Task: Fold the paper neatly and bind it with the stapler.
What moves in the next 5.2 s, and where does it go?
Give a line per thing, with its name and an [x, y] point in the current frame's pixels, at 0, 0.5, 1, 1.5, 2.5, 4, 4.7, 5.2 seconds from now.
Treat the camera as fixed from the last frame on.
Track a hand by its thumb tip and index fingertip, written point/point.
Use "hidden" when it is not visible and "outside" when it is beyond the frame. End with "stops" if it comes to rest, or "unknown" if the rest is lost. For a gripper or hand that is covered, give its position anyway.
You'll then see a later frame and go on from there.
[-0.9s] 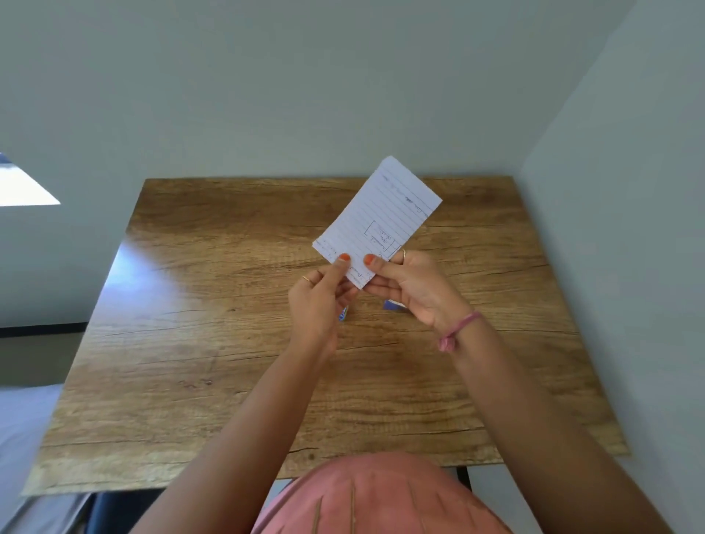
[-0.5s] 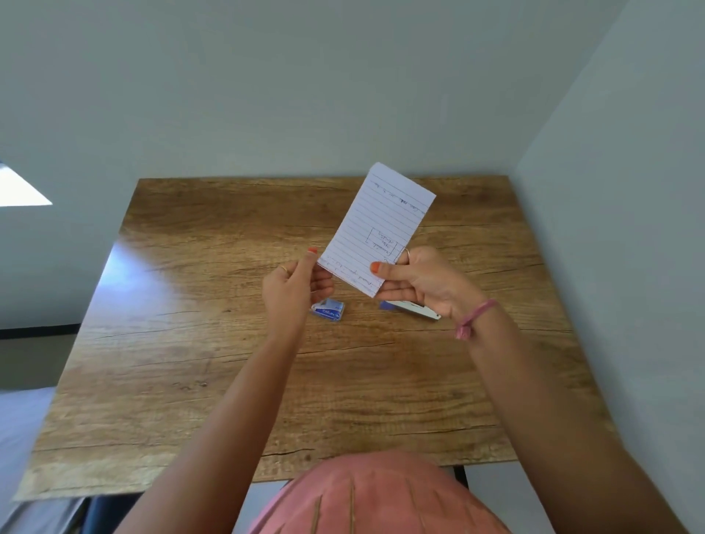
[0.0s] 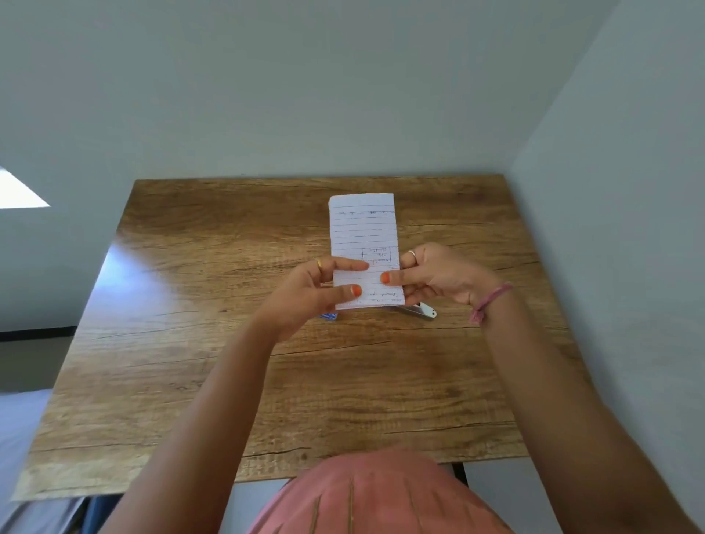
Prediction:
folded lined paper: [366, 250] [360, 251] [346, 238] [365, 238] [378, 245] [380, 245] [378, 245] [374, 249]
silver and blue stapler: [412, 308] [412, 308] [404, 289] [408, 297] [399, 311] [392, 309] [389, 315] [388, 316]
left hand: [360, 291]/[366, 266] [373, 296]/[373, 273] [349, 288]/[354, 261] [357, 289]/[368, 258] [336, 242]/[315, 210] [348, 259]/[360, 253] [391, 285]/[386, 269] [372, 283]/[370, 267]
right hand: [383, 282]/[377, 279] [398, 264]/[395, 267] [391, 297]/[392, 280] [401, 273]/[382, 285] [382, 293]/[371, 289] [384, 282]/[370, 278] [376, 287]/[365, 282] [372, 295]/[363, 285]

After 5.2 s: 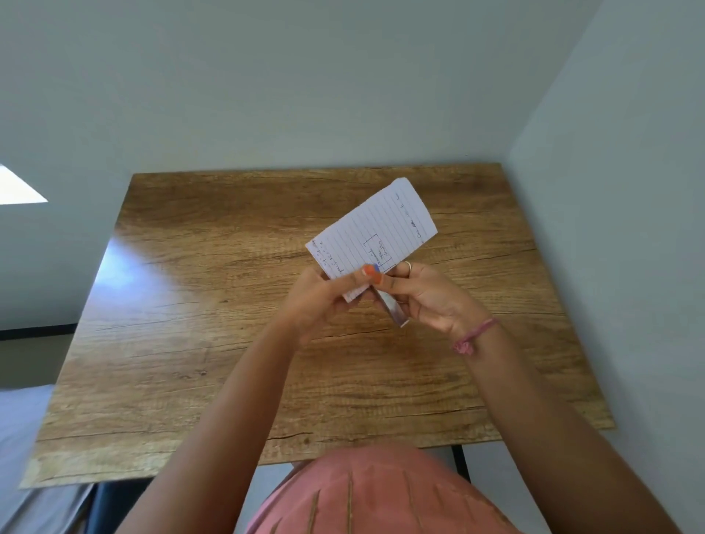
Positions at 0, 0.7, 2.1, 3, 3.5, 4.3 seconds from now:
folded lined paper: [372, 237] [354, 251] [258, 255] [248, 255] [251, 263] [279, 267]
silver and blue stapler: [387, 298] [396, 305] [365, 255] [354, 251] stops
small blue staple box: [322, 297] [322, 297] [322, 297] [330, 292] [326, 260] [329, 259]
left hand: [371, 269]/[369, 255] [334, 264]/[325, 228] [246, 273]/[238, 250] [237, 273]/[230, 251] [239, 280]/[233, 258] [269, 282]/[258, 265]
right hand: [371, 282]/[362, 273] [376, 300]/[369, 285] [351, 245]/[374, 249] [318, 290]/[328, 281] [329, 255]/[336, 253] [337, 293]/[336, 287]

